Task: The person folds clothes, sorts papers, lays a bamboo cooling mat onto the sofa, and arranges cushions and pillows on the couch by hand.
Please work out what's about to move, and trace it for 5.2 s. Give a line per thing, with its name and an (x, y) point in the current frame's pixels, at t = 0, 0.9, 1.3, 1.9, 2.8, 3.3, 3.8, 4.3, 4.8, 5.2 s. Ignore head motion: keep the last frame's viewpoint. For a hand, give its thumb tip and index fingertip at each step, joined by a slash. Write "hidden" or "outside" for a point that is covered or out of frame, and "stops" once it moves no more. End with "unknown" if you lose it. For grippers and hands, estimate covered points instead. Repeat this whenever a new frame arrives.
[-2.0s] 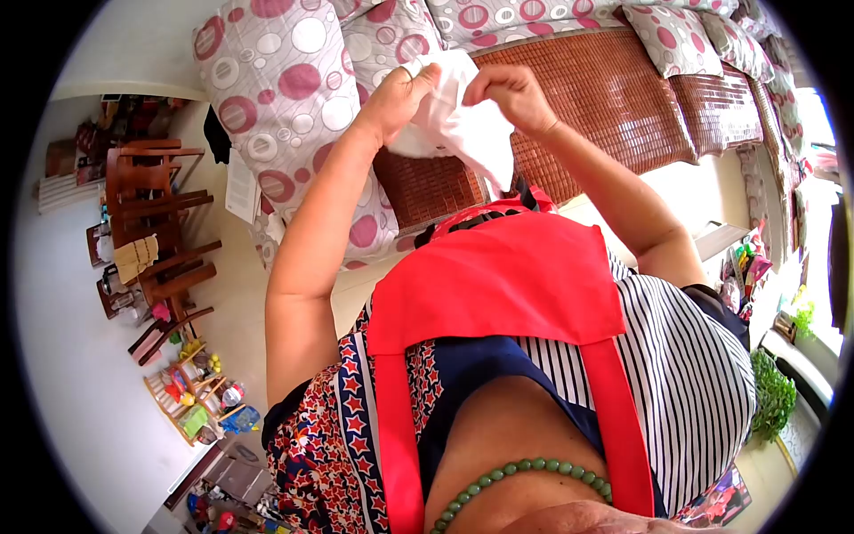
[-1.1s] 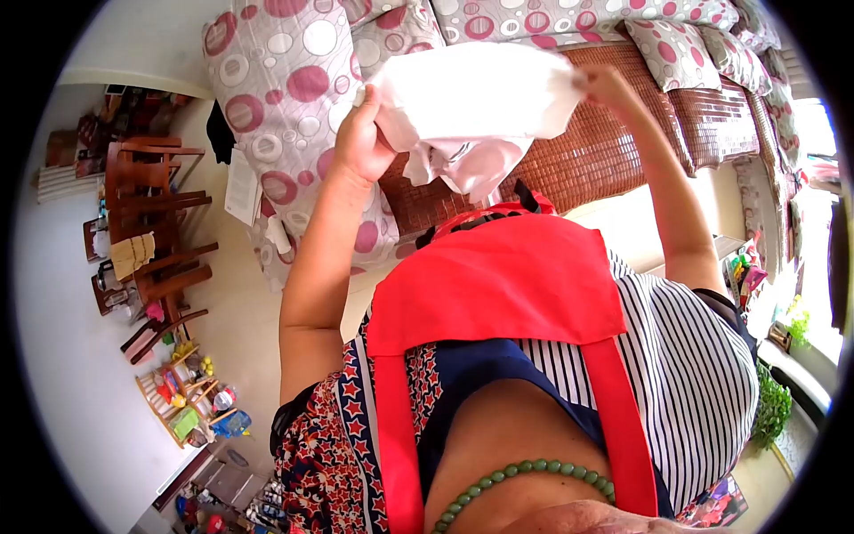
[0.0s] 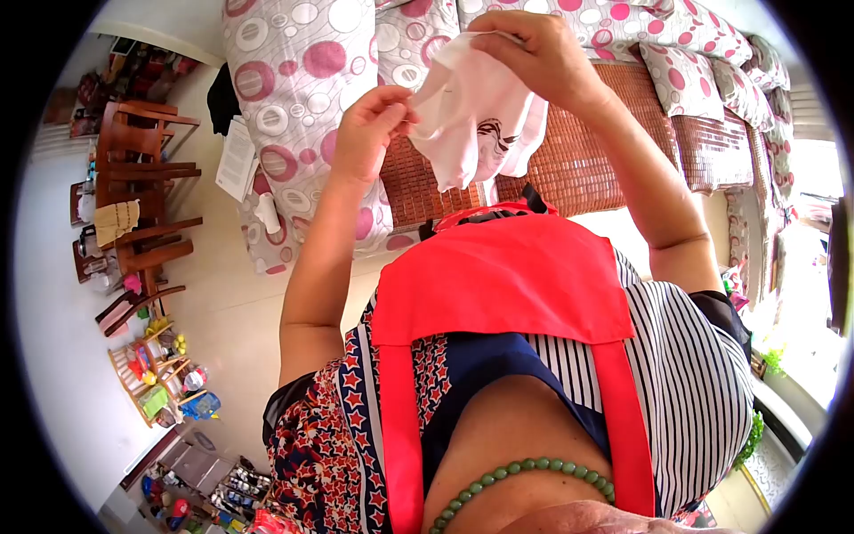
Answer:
white printed T-shirt: (478, 113) (477, 77) (492, 27) (537, 155) (559, 120) (578, 154) (587, 157) (572, 137) (592, 114) (622, 123)
left hand: (400, 109)/(407, 93) outside (366, 52)/(364, 51) (394, 94)/(409, 93) (518, 63)/(522, 61) (567, 131)/(584, 117) (597, 138)/(598, 119) (576, 108)/(595, 102) (541, 60)/(556, 54) (587, 34)/(584, 18)
right hand: (485, 40)/(472, 30) outside (626, 36)/(624, 29) (661, 113)/(651, 123) (627, 82)/(615, 81) (568, 126)/(575, 98) (607, 154)/(614, 126) (572, 176)/(572, 164) (645, 133)/(652, 120) (705, 156)/(706, 141)

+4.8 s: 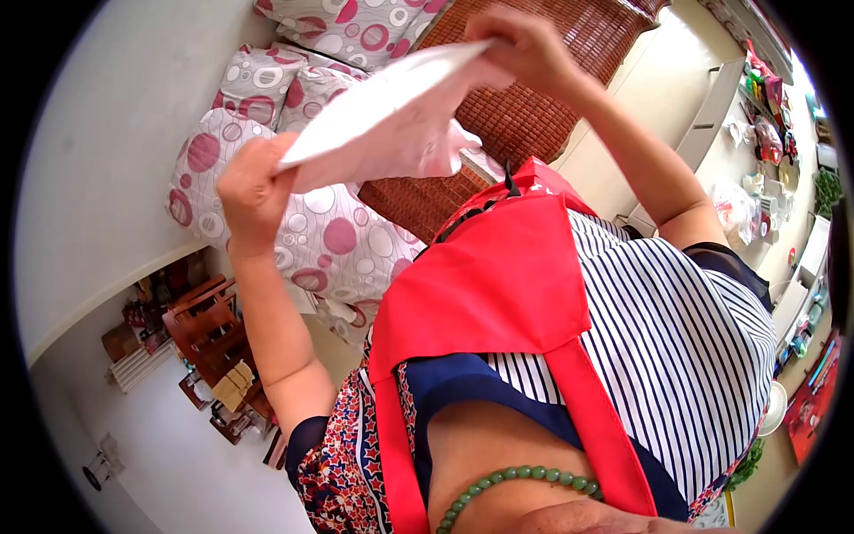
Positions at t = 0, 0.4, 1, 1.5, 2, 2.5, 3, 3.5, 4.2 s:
white printed T-shirt: (390, 117) (384, 124) (386, 267) (312, 199) (445, 184) (391, 157) (404, 246) (395, 301) (408, 409)
left hand: (298, 154)/(297, 138) (266, 131)/(252, 126) (303, 465)/(192, 323) (184, 145)/(201, 81) (367, 154)/(374, 164) (314, 202)/(363, 168) (356, 261)/(361, 242) (371, 323)/(373, 297) (334, 401)/(353, 388)
right hand: (480, 50)/(469, 32) (534, 10)/outside (432, 98)/(406, 86) (437, 207)/(417, 206) (443, 177)/(432, 162) (383, 142)/(361, 168) (437, 203)/(424, 204) (453, 296)/(425, 266) (471, 406)/(451, 401)

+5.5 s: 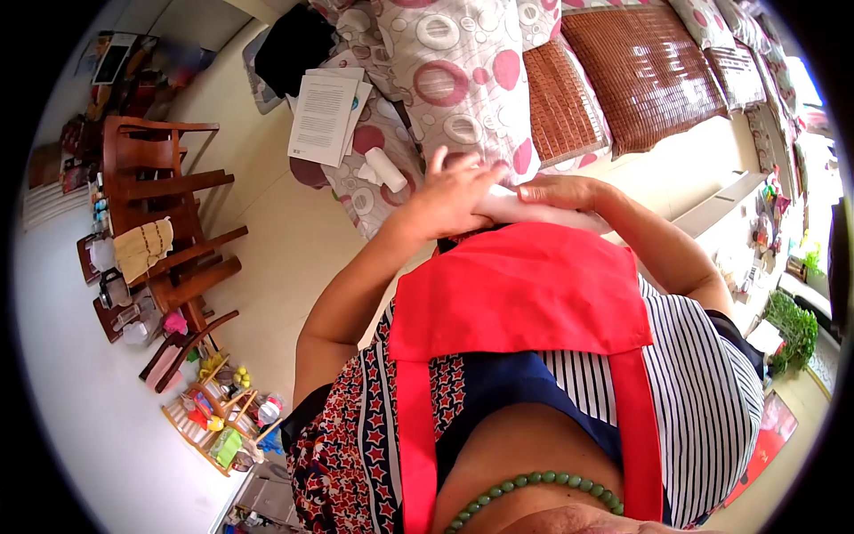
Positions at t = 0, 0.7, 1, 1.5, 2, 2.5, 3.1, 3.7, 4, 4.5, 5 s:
white printed T-shirt: (527, 211) (394, 91) (355, 137) (342, 131) (276, 48) (298, 35) (298, 35) (298, 35) (298, 35) hidden hidden
left hand: (487, 220)/(499, 170) (349, 126)/(338, 110) (323, 138)/(340, 125) (309, 138)/(320, 122) (235, 72)/(254, 65) (404, 105)/(405, 100) (605, 127)/(603, 124) (709, 162)/(704, 159) (723, 132)/(719, 131) (749, 120)/(744, 119) (771, 122)/(765, 116)
right hand: (517, 197)/(508, 200) (407, 105)/(380, 72) (371, 153)/(358, 116) (354, 109)/(354, 102) (281, 31)/(290, 14) (413, 97)/(410, 96) (606, 123)/(597, 121) (709, 158)/(702, 153) (725, 130)/(717, 128) (754, 114)/(749, 112) (764, 108)/(760, 108)

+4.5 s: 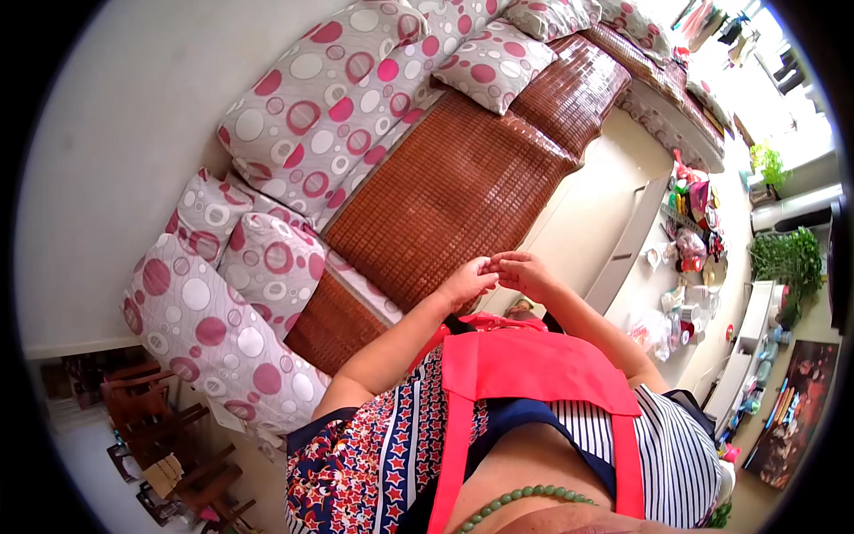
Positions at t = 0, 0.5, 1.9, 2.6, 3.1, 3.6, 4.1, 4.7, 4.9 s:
large brown bamboo mat: (447, 198) (447, 198) (447, 198) (461, 252) (477, 288) (483, 303) (479, 302) (463, 228) (457, 201)
left hand: (498, 274)/(500, 268) (567, 207)/(559, 200) (534, 268)/(526, 269) (491, 292)/(490, 292) (478, 297)/(480, 297) (485, 301)/(488, 300) (495, 304)/(499, 303) (533, 296)/(542, 293) (540, 285)/(549, 284)
right hand: (502, 260)/(494, 260) (551, 190)/(546, 195) (538, 247)/(534, 250) (513, 248)/(508, 251) unknown

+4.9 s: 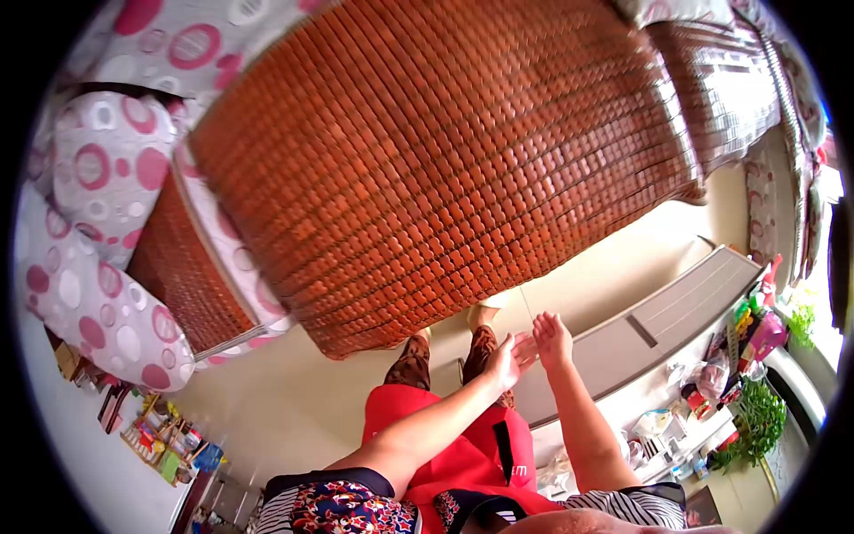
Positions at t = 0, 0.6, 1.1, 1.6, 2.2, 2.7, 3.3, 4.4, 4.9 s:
long pink-dotted back cushion: (187, 37) (187, 37) (187, 37) (187, 37) (187, 37) outside outside outside outside
left hand: (510, 333)/(526, 334) (377, 458)/(416, 433) unknown
right hand: (557, 314)/(544, 313) (491, 427)/(457, 397) unknown

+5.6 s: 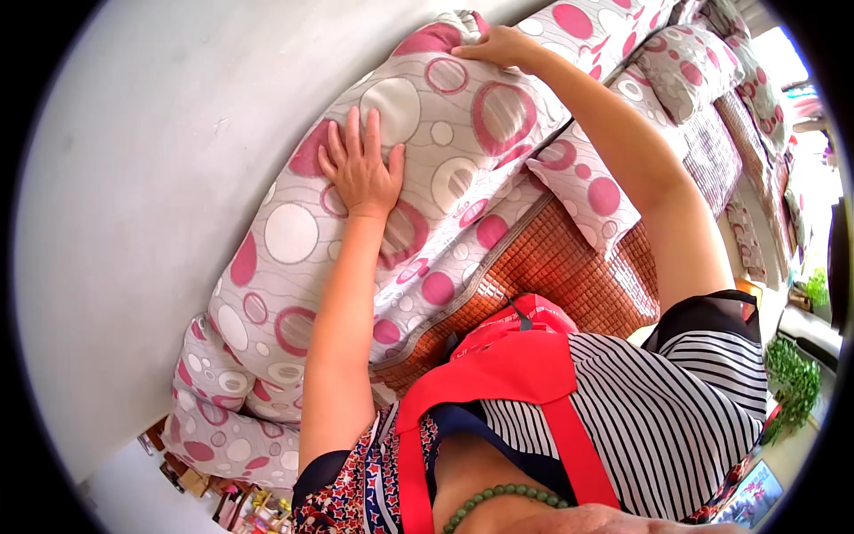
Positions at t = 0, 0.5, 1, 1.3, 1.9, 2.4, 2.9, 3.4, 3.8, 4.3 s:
left hand: (399, 145)/(375, 112) (397, 147)/(372, 113) (427, 111)/(413, 74) (458, 86)/(430, 50) (413, 82)/(404, 57) (423, 77)/(401, 52) (427, 79)/(402, 54) (427, 77)/(405, 57) stops
right hand: (451, 59)/(482, 56) (450, 58)/(451, 53) (437, 40)/(457, 24) (494, 14)/(498, 18) (452, 74)/(471, 75) (465, 71)/(464, 49) (452, 35)/(461, 52) (490, 72)/(480, 71) (451, 53)/(446, 61) (457, 56)/(459, 49)

